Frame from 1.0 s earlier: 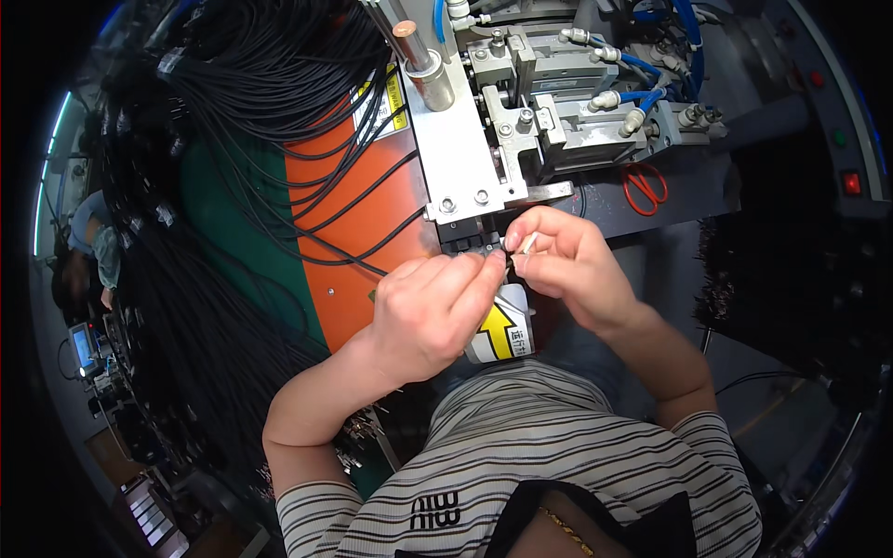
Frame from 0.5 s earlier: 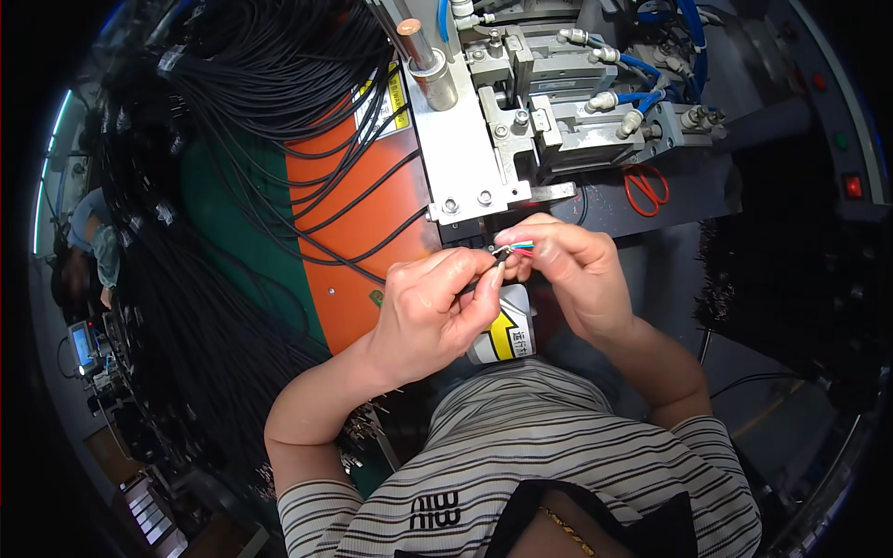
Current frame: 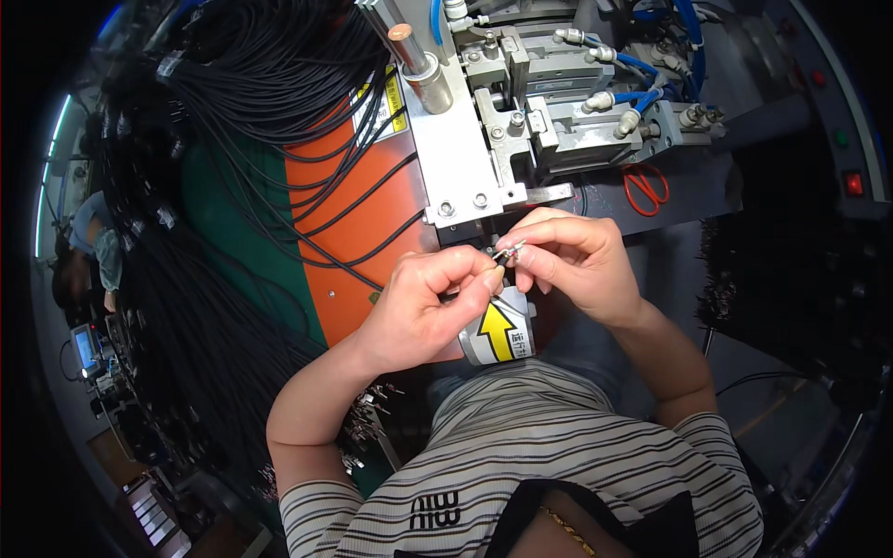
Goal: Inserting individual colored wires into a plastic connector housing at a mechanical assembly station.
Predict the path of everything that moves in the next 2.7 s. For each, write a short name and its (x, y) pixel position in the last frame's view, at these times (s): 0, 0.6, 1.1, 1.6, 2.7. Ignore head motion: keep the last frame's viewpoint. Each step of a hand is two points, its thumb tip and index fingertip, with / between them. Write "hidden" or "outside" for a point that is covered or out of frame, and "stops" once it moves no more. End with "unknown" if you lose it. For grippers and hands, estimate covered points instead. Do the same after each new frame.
black cable with colored wire ends: (500, 257) (494, 248) (494, 249) (497, 247) (475, 242)
left hand: (489, 287)/(493, 287) (474, 273)/(486, 249) (474, 293)/(494, 251) (475, 302)/(501, 249) (431, 282)/(446, 250)
right hand: (520, 254)/(499, 243) (520, 255)/(528, 253) (522, 254)/(526, 249) (524, 254)/(525, 251) (518, 236)/(523, 232)

